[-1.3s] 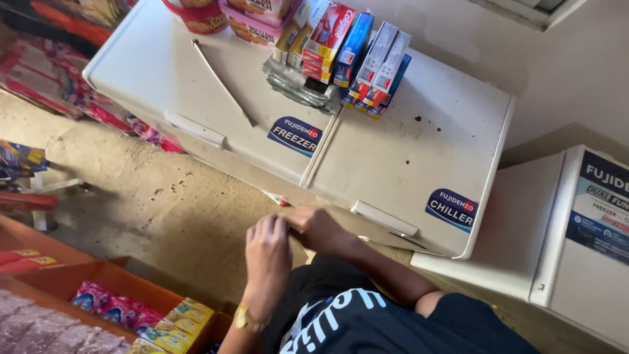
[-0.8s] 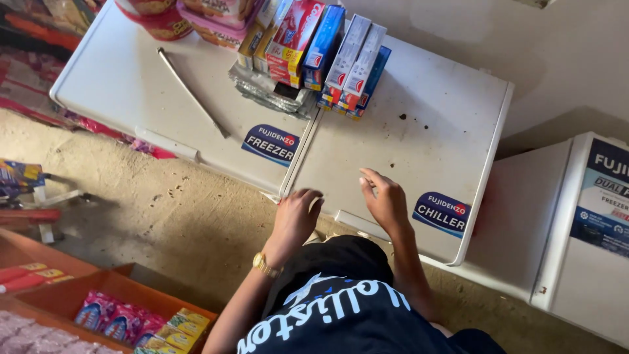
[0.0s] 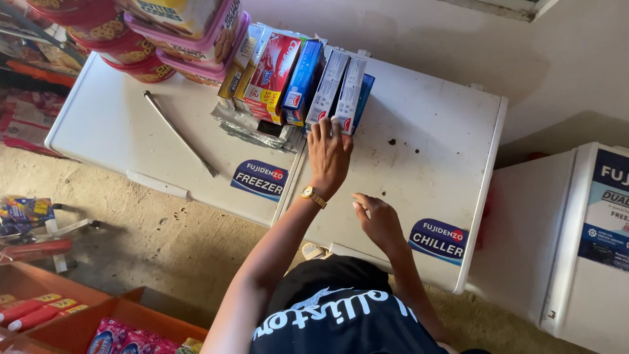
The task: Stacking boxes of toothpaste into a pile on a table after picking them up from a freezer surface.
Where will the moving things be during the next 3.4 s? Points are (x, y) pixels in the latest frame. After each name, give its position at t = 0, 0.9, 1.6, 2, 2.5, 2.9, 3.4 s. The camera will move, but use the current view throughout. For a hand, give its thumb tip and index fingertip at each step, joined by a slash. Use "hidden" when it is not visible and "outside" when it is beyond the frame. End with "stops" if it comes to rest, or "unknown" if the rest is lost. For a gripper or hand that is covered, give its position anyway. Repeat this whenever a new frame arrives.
blue and red Colgate toothpaste box: (349, 94) (322, 170) (193, 260) (199, 312) outside outside outside
left hand: (347, 138)/(333, 119) (261, 187)/(270, 181) outside/(121, 317) outside outside outside outside
right hand: (355, 206)/(355, 195) (364, 182)/(344, 177) (182, 297)/(164, 264) outside outside outside outside

